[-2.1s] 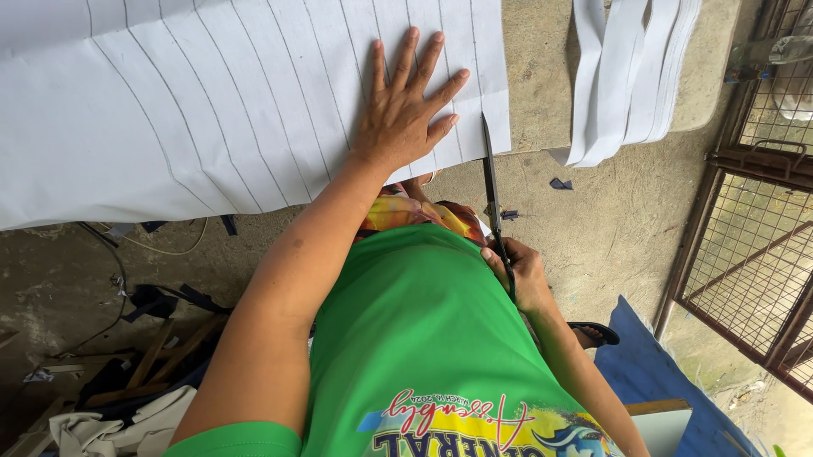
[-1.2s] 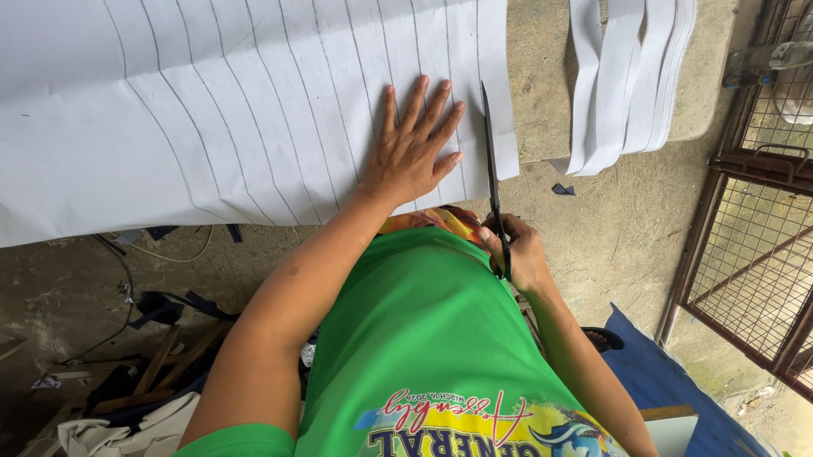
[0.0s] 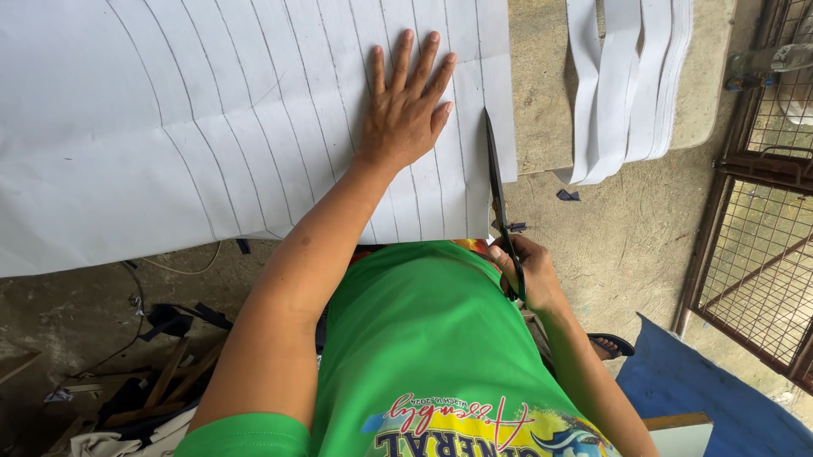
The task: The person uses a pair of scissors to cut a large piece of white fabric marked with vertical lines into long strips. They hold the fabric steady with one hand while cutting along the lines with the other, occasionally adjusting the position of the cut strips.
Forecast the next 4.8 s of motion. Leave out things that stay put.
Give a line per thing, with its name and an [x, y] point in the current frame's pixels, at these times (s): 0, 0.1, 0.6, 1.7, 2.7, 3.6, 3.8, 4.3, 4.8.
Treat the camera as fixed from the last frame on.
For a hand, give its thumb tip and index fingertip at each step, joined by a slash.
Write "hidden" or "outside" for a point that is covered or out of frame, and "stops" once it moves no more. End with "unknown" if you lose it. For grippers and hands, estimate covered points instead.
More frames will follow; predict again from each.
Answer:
black scissors: [499, 209] [498, 196] [493, 179] [490, 162] [491, 99] [491, 117] [489, 159] [492, 159] [491, 123]
large white lined fabric sheet: [252, 108] [252, 108] [249, 106] [241, 97] [235, 92] [233, 102] [233, 112] [227, 86] [222, 74]
left hand: [451, 101]/[455, 53] [452, 101]/[455, 52] [453, 110]/[457, 62] [449, 40]/outside [451, 14]/outside [456, 63]/[458, 8] [450, 114]/[450, 71] outside outside
right hand: [489, 248]/[494, 258] [486, 237]/[492, 244] [480, 220]/[486, 232] [474, 201]/[486, 221] [475, 140]/[490, 160] [473, 153]/[491, 178] [474, 193]/[479, 214] [473, 197]/[492, 218] [475, 167]/[498, 188]

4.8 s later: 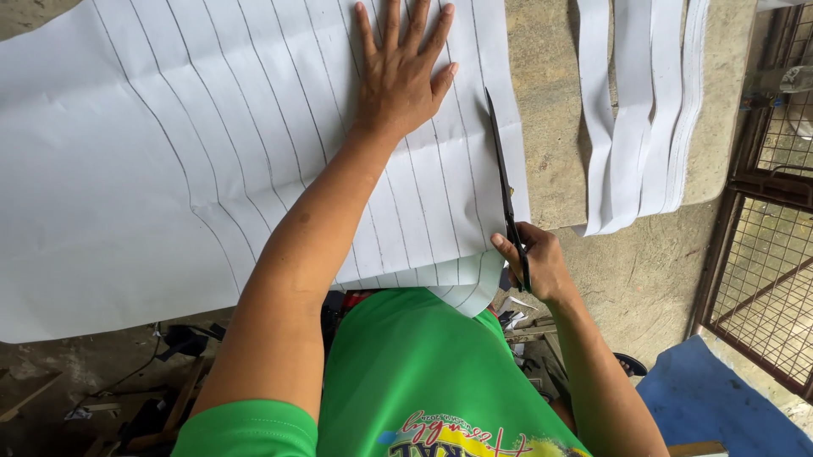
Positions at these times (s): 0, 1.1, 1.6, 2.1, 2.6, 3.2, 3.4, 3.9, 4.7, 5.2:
black scissors: [507, 196] [494, 131] [497, 124] [486, 83] [483, 68] [477, 24] [477, 17] outside outside [559, 163]
large white lined fabric sheet: [254, 163] [225, 132] [224, 109] [218, 99] [211, 96] [199, 87] [199, 85] [196, 81] [225, 73] [245, 41]
left hand: [457, 64]/[450, 6] [446, 55]/outside [447, 6]/outside [445, 4]/outside [444, 4]/outside [444, 2]/outside [444, 1]/outside outside outside outside
right hand: [491, 238]/[515, 257] [478, 176]/[504, 199] [478, 165]/[498, 188] [467, 127]/[489, 152] [464, 113]/[493, 139] [459, 72]/[488, 103] [459, 64]/[490, 94] [455, 19]/[489, 55] outside [526, 207]/[545, 191]

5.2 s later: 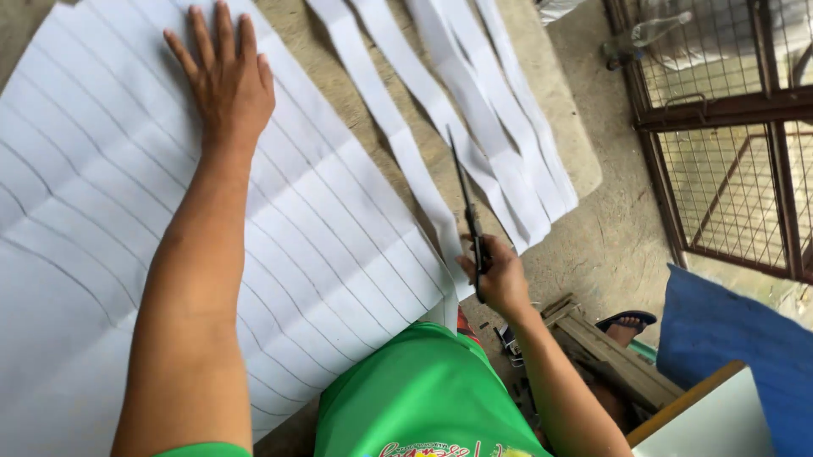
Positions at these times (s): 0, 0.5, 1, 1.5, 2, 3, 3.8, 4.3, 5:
black scissors: [470, 213] [449, 219] [476, 236] [543, 167] [598, 186] [428, 241] [480, 321] stops
large white lined fabric sheet: [178, 241] [172, 240] [165, 245] [165, 245] [152, 261] [86, 330] [235, 364] [246, 369] [239, 365]
white fabric strip: [400, 142] [384, 120] [401, 109] [443, 26] [505, 122] stops
left hand: [280, 66]/[262, 22] [395, 127]/[378, 82] [404, 72]/[397, 34] [413, 67]/[385, 13] [312, 217]/[293, 185] [369, 248]/[366, 220] [409, 256]/[407, 229] [409, 257]/[409, 229] [412, 256]/[390, 227]
right hand: [461, 259]/[471, 238] [451, 265]/[461, 254] [478, 280]/[482, 272] [527, 209]/[535, 207] [563, 231]/[574, 222] [435, 286]/[440, 268] [495, 362]/[491, 353] [490, 360]/[487, 347] [485, 355]/[505, 359]

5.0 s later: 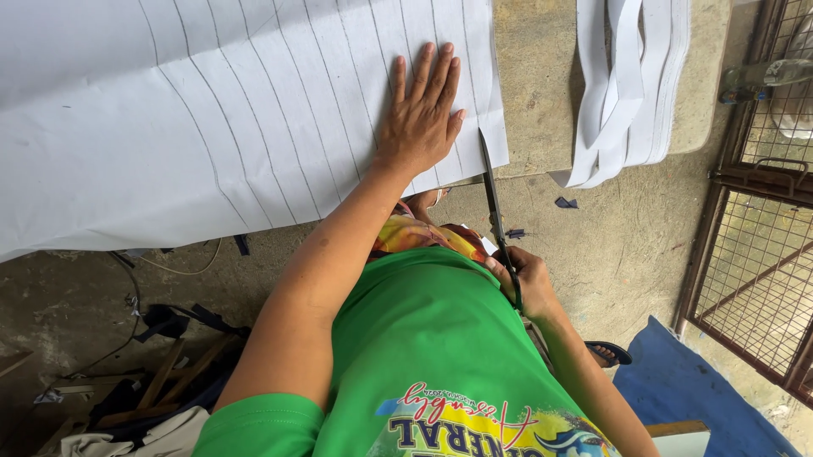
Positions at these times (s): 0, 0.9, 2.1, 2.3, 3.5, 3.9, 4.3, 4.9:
black scissors: [495, 221] [493, 218] [488, 191] [487, 178] [488, 155] [487, 131] [487, 133] [479, 89]
large white lined fabric sheet: [241, 91] [241, 85] [234, 95] [235, 94] [217, 60] [211, 50] [216, 29] [201, 13]
left hand: [466, 112]/[460, 60] [459, 99]/[462, 58] [457, 125]/[464, 84] [456, 134]/[465, 93] [452, 60]/[455, 3] [452, 68]/[457, 15] [451, 8]/outside [448, 5]/outside
right hand: [485, 260]/[502, 275] [480, 258]/[497, 276] [472, 229]/[476, 239] [471, 220]/[476, 225] [470, 191]/[484, 210] [469, 171]/[486, 195] [471, 172]/[477, 186] [462, 129]/[479, 155]

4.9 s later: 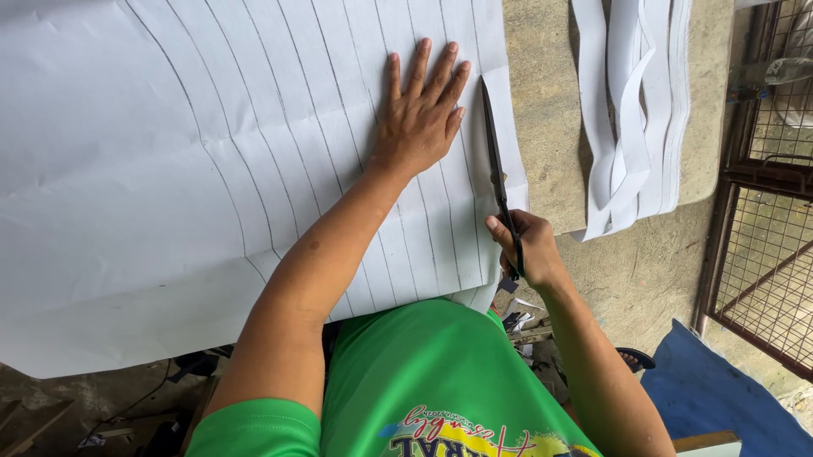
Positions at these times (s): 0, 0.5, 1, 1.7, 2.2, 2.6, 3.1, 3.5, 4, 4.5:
black scissors: [498, 180] [494, 157] [495, 141] [496, 124] [489, 97] [484, 67] [481, 40] [475, 9] outside outside
large white lined fabric sheet: [254, 173] [245, 160] [242, 138] [225, 132] [217, 116] [216, 110] [216, 105] stops
left hand: [463, 107]/[470, 62] [464, 97]/[469, 54] [452, 17]/outside [452, 16]/outside [446, 10]/outside [445, 9]/outside [444, 10]/outside [444, 6]/outside [440, 8]/outside [440, 7]/outside
right hand: [486, 219]/[503, 239] [478, 198]/[490, 214] [481, 186]/[492, 201] [484, 166]/[505, 194] [474, 138]/[504, 165] [468, 116]/[498, 143] [465, 86]/[494, 111] [460, 58]/[489, 87] [457, 18]/[474, 59] outside/[473, 27]

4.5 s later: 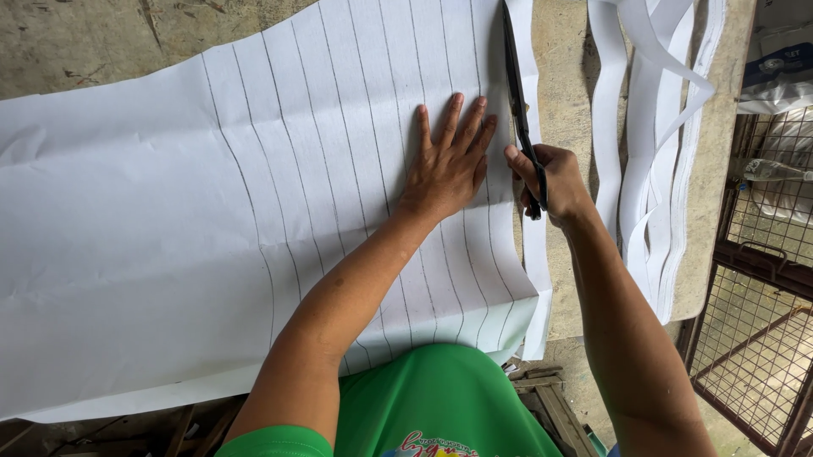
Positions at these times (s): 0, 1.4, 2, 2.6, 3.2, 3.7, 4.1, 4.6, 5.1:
black scissors: [520, 110] [516, 81] [497, 285] [514, 260] [538, 354] [543, 386] [543, 387] [532, 372] [553, 392]
large white lined fabric sheet: [280, 218] [267, 225] [223, 242] [249, 197] [249, 197] [249, 197] [232, 210] [244, 258] [268, 315]
white fabric strip: [533, 137] [533, 137] [533, 137] [540, 208] [552, 206] [558, 154] stops
blue fabric scrap: hidden outside [501, 132] [526, 0] [526, 0] [516, 114] [510, 193] stops
left hand: [486, 158]/[497, 120] [486, 155]/[496, 118] [392, 57]/[383, 18] [529, 190]/[554, 173] [572, 182]/[577, 195] unknown
right hand: [503, 149]/[513, 179] [507, 108]/[501, 143] [484, 331]/[490, 326] [505, 298]/[509, 299] [531, 401]/[525, 394] [533, 424]/[522, 416] [533, 428]/[529, 427] [534, 410]/[530, 404] [561, 430]/[555, 424]

